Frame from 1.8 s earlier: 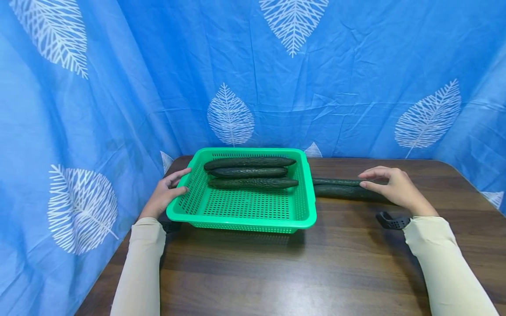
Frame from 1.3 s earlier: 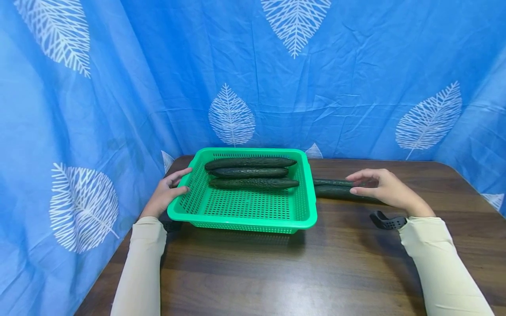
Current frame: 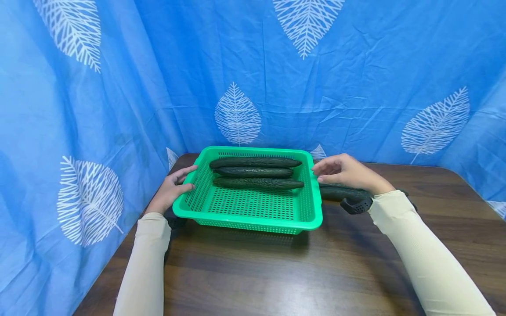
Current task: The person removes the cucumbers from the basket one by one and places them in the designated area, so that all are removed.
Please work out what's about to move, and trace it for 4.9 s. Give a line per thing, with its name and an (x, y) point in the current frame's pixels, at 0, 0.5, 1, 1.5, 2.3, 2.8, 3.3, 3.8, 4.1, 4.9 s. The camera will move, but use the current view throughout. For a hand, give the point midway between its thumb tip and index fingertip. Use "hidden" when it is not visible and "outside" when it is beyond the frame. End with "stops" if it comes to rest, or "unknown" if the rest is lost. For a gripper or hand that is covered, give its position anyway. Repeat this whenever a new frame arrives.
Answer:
right hand: (317, 176) (304, 171) (294, 166) (285, 158) (271, 155) (268, 158) (259, 162) (256, 166) (254, 164) (256, 159)

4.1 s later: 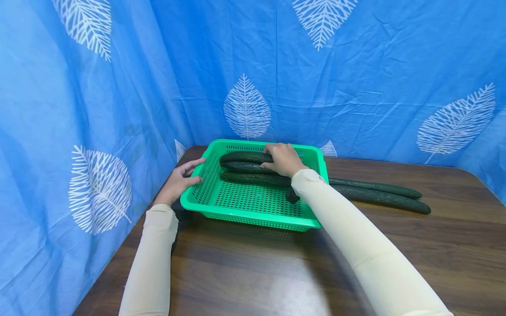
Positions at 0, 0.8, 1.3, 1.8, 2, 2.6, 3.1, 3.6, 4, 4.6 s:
long green cucumber: (264, 157) (267, 152) (270, 152) (274, 155) (276, 156) (292, 164) (313, 173) (334, 185) (351, 191) (372, 194)
right hand: (263, 160) (265, 154) (269, 153) (277, 155) (282, 157) (303, 165) (325, 175) (345, 187) (365, 195) (386, 196)

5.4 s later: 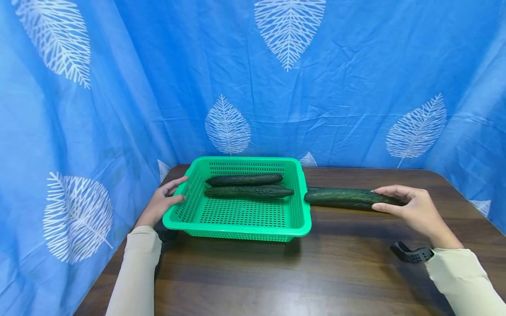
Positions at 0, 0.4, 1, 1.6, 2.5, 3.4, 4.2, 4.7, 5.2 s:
long green cucumber: (361, 198) (362, 199) (358, 201) (354, 206) (356, 209) stops
right hand: (377, 199) (379, 201) (363, 207) (359, 211) (359, 212) (359, 212) (353, 204) (343, 203) (332, 196)

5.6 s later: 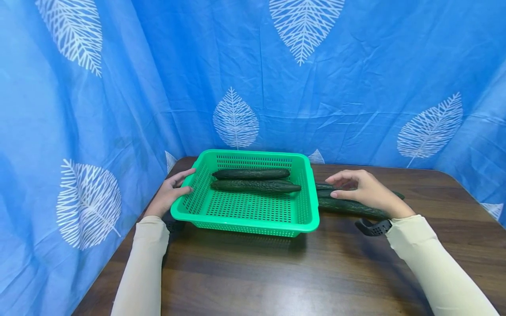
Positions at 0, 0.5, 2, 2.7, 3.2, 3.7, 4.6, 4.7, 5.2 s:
right hand: (332, 189) (320, 185) (277, 163) (263, 162) (256, 167) (252, 175) stops

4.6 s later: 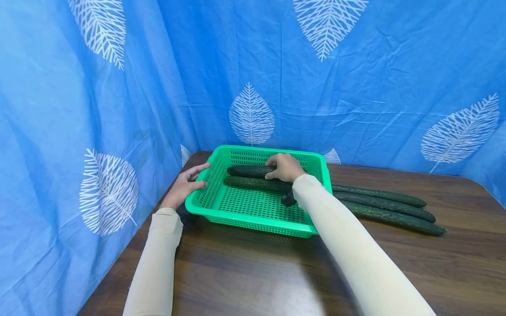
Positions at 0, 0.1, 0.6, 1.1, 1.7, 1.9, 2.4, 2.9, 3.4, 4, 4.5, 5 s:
short dark green cucumber: (266, 172) (266, 171) (266, 168) (268, 168) (272, 170) (274, 172) (281, 177) (295, 185) (309, 190) (327, 195) (343, 200) (360, 203)
right hand: (266, 172) (267, 171) (265, 169) (267, 168) (275, 170) (279, 172) (290, 178) (304, 186) (318, 192) (335, 197) (350, 202) (366, 207)

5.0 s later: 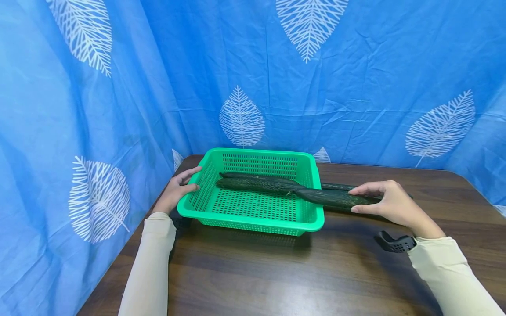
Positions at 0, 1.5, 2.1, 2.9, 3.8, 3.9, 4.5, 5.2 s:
short dark green cucumber: (348, 199) (371, 211) (367, 219) (364, 218) stops
right hand: (353, 203) (375, 217) (372, 223) (370, 223) (361, 215) (358, 214) (341, 209) (329, 198)

